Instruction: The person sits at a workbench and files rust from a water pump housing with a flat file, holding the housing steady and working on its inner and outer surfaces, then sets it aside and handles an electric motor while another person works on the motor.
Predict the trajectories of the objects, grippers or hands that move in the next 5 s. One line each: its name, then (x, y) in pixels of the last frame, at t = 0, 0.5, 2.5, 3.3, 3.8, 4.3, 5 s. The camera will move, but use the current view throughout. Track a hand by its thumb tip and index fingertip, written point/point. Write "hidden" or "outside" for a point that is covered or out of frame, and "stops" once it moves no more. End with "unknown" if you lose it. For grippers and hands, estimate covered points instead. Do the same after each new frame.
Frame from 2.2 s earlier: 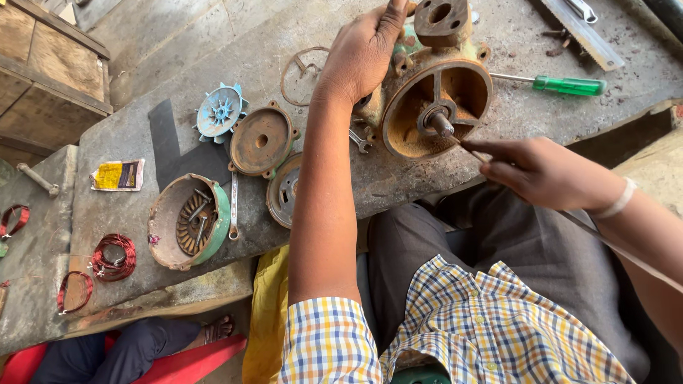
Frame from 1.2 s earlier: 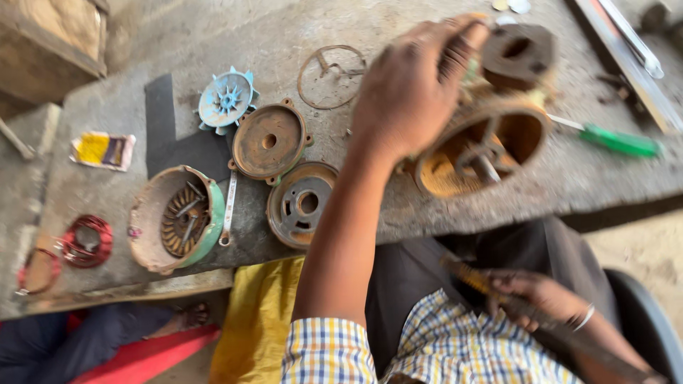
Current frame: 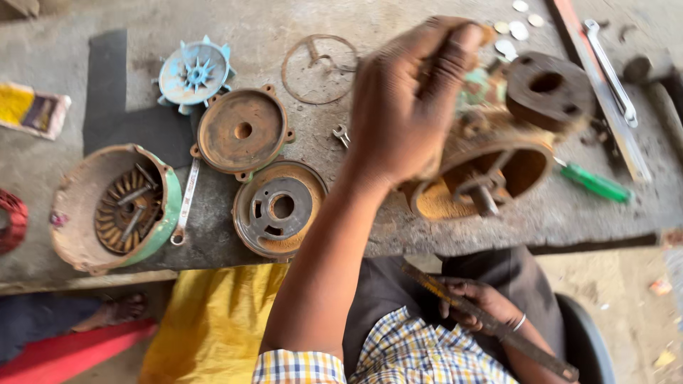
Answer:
rusty water pump housing with rotor: (486, 144) (516, 181) (478, 107) (471, 123) (462, 156) (280, 170) (283, 165)
flat metal file with yellow patch: (491, 322) hidden hidden (654, 160) stops
green-handled screwdriver: (576, 175) (576, 175) (576, 175) (576, 175) (576, 175) (576, 175) (639, 121)
round rusty plate with slotted grey centre: (281, 208) (281, 208) (266, 211) (209, 245) stops
left hand: (480, 32)/(484, 34) (433, 161)/(436, 170) (327, 202)/(326, 178) (441, 168)/(418, 109) (413, 200)/(414, 173) (215, 223)/(222, 200) (202, 215)/(215, 191)
right hand: (455, 289)/(433, 282) (472, 303)/(460, 321) (562, 197)/(572, 176) (584, 88)/(564, 56) (556, 189)/(555, 151) (338, 200)/(344, 149) (626, 131)/(622, 120)

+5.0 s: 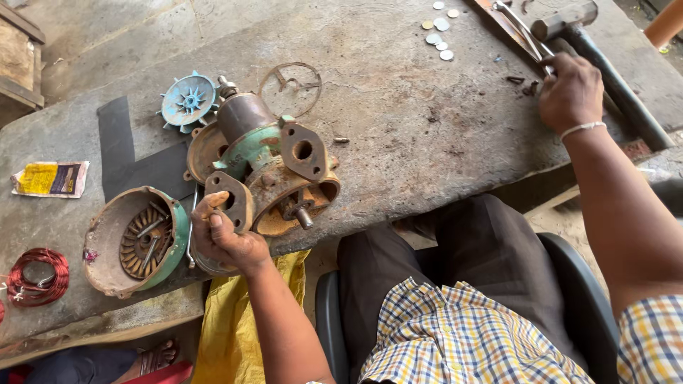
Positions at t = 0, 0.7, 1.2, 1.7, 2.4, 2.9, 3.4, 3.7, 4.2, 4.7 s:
green-handled screwdriver: (544, 66) (554, 112) (554, 112) (554, 112) (554, 112) (554, 112) (554, 112) (554, 112) hidden hidden
green ribbed electric motor: hidden hidden (442, 78) (442, 78) (442, 78) (446, 69) (414, 58) (371, 54) (392, 51) (396, 63)
left hand: (213, 217)/(220, 199) (212, 214)/(220, 194) (213, 212)/(222, 192) (215, 211)/(220, 189) (285, 185)/(248, 171) outside/(402, 4) (373, 40)/(359, 9) outside outside outside
right hand: (551, 80)/(545, 72) (456, 148)/(453, 133) (546, 162)/(546, 156) (569, 143)/(572, 140) (485, 103)/(477, 74) (456, 78)/(451, 67) (432, 6)/(423, 7) (394, 33)/(411, 34) (402, 40)/(400, 73) (424, 106)/(429, 108)

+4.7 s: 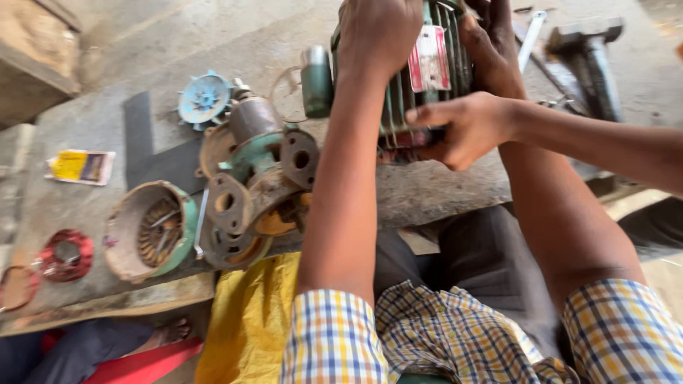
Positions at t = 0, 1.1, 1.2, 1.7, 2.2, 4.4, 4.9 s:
green-handled screwdriver: hidden (598, 134) (599, 135) (574, 119) stops
green ribbed electric motor: (403, 75) (425, 118) (429, 117) (449, 109) (475, 80) hidden (451, 113)
left hand: outside (457, 51)/(464, 23) (460, 52)/(471, 18) (549, 61)/(543, 43) (563, 7)/outside unknown
right hand: (433, 116)/(437, 119) (538, 66)/(535, 50) (539, 85)/(547, 61) (481, 112)/(486, 87) (502, 12)/outside (540, 121)/(537, 84) (519, 122)/(524, 73)

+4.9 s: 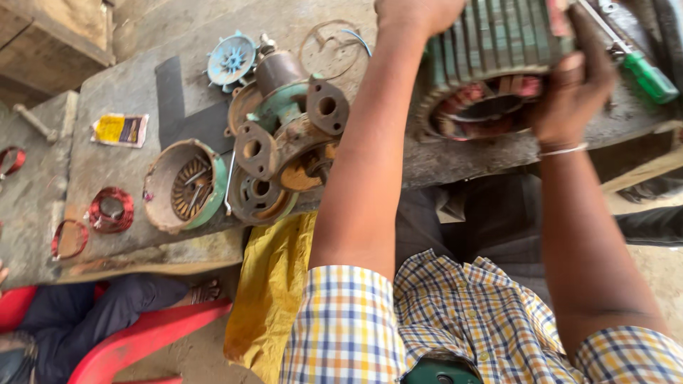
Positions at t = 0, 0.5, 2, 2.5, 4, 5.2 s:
green ribbed electric motor: (491, 59) (507, 65) (502, 73) stops
right hand: (571, 60)/(580, 7) (576, 71)/(571, 45) (508, 198)/(510, 190) (499, 199)/(499, 192) (670, 137)/(660, 145) (638, 2)/outside

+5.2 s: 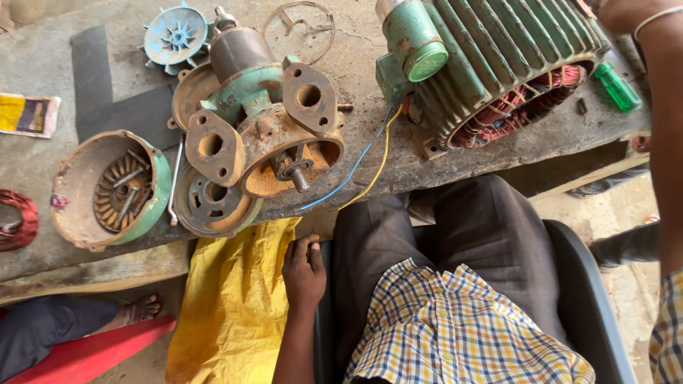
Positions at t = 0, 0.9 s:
green ribbed electric motor: (502, 59) (467, 64)
left hand: (315, 245)/(315, 238) outside
right hand: (595, 17)/(614, 10) (634, 103)/(645, 99)

